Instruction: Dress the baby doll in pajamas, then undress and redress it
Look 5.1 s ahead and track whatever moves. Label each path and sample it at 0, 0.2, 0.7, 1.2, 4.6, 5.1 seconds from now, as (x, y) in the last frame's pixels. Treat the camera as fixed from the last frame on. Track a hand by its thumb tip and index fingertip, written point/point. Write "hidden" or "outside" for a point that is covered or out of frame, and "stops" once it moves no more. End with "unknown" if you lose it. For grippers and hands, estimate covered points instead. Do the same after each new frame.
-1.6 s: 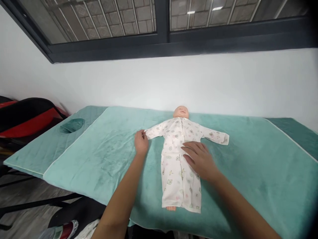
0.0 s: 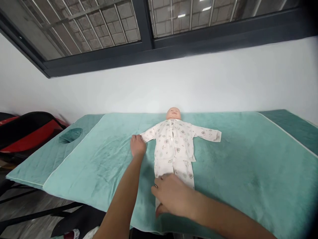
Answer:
white patterned pajama pants: (175, 170) (175, 177) (174, 182) stops
right hand: (156, 218)/(158, 194) (159, 214)/(157, 205) (145, 230)/(145, 224) (190, 215)/(181, 213) unknown

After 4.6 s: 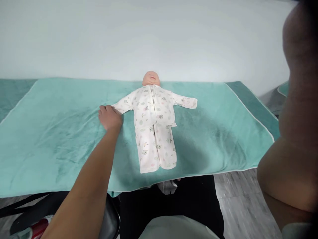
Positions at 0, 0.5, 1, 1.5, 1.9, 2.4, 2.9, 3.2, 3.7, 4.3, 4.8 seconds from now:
left hand: (114, 110)/(112, 110) (114, 111)/(113, 110) (112, 111)/(114, 109) (109, 109)/(109, 108) (129, 90)/(129, 86) (146, 81)/(148, 85) (147, 82)/(151, 86) (147, 82)/(150, 84) (146, 82)/(149, 81) (147, 88)/(153, 86) (148, 85)/(153, 85)

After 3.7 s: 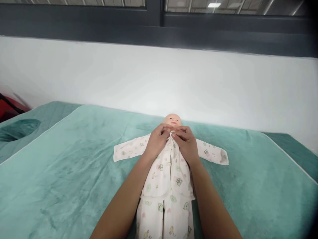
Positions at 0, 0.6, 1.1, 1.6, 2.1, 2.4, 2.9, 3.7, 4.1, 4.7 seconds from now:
left hand: (170, 130)/(173, 128) (170, 135)/(177, 133) (171, 133)/(177, 133) (171, 131)/(174, 130) (169, 132)/(173, 129) (169, 134)/(173, 138) (173, 143)/(172, 148) (175, 143)/(174, 144) (177, 144)/(175, 143) (172, 147)/(175, 141)
right hand: (174, 134)/(172, 135) (179, 133)/(179, 136) (178, 134)/(177, 137) (171, 138)/(169, 138) (172, 142)/(175, 135) (175, 147)/(183, 152) (177, 143)/(179, 150) (178, 143)/(178, 146) (174, 150)/(177, 144) (175, 150)/(177, 143)

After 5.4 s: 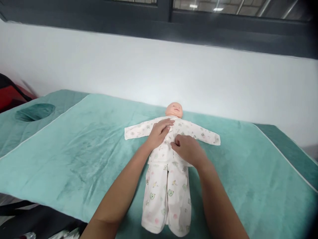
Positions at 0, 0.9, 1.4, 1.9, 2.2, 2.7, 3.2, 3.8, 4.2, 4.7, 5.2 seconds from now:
left hand: (169, 127)/(174, 127) (175, 138)/(175, 141) (175, 137)/(175, 140) (176, 137)/(174, 139) (177, 137)/(175, 140) (175, 139)/(174, 140) (174, 138)/(174, 137) (172, 136)/(175, 135) (167, 129)/(170, 133) (159, 126)/(156, 134) (155, 127)/(154, 131)
right hand: (174, 143)/(182, 148) (178, 138)/(181, 147) (177, 138)/(178, 148) (177, 140)/(177, 139) (174, 143)/(177, 138) (174, 142)/(178, 138) (176, 141)/(176, 135) (188, 128)/(186, 125) (185, 139)/(186, 130) (188, 140)/(185, 146) (189, 141)/(185, 144)

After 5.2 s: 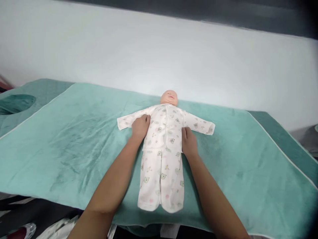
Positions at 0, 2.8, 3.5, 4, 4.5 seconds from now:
crumpled white baby garment: hidden (238, 167) (203, 148) (222, 156) (222, 156)
right hand: (183, 128)/(180, 132) (234, 173)/(247, 139) (213, 160)/(211, 142) (170, 116)/(170, 111) (170, 109)/(173, 113)

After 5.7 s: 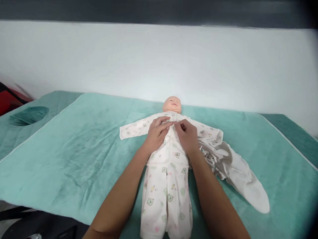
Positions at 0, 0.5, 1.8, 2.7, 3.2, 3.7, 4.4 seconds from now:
white patterned pajama top: (169, 140) (170, 138) (170, 139) (169, 137) (170, 133) (168, 133) (167, 130)
left hand: (167, 126)/(175, 124) (167, 126)/(175, 124) (173, 138)/(176, 138) (171, 134)/(175, 136) (127, 115)/(130, 114) (157, 120)/(161, 116) (140, 122)/(145, 118)
right hand: (177, 122)/(179, 129) (176, 128)/(180, 133) (177, 142)/(184, 146) (178, 131)/(180, 136) (210, 125)/(213, 132) (192, 126)/(195, 123) (204, 145)/(204, 140)

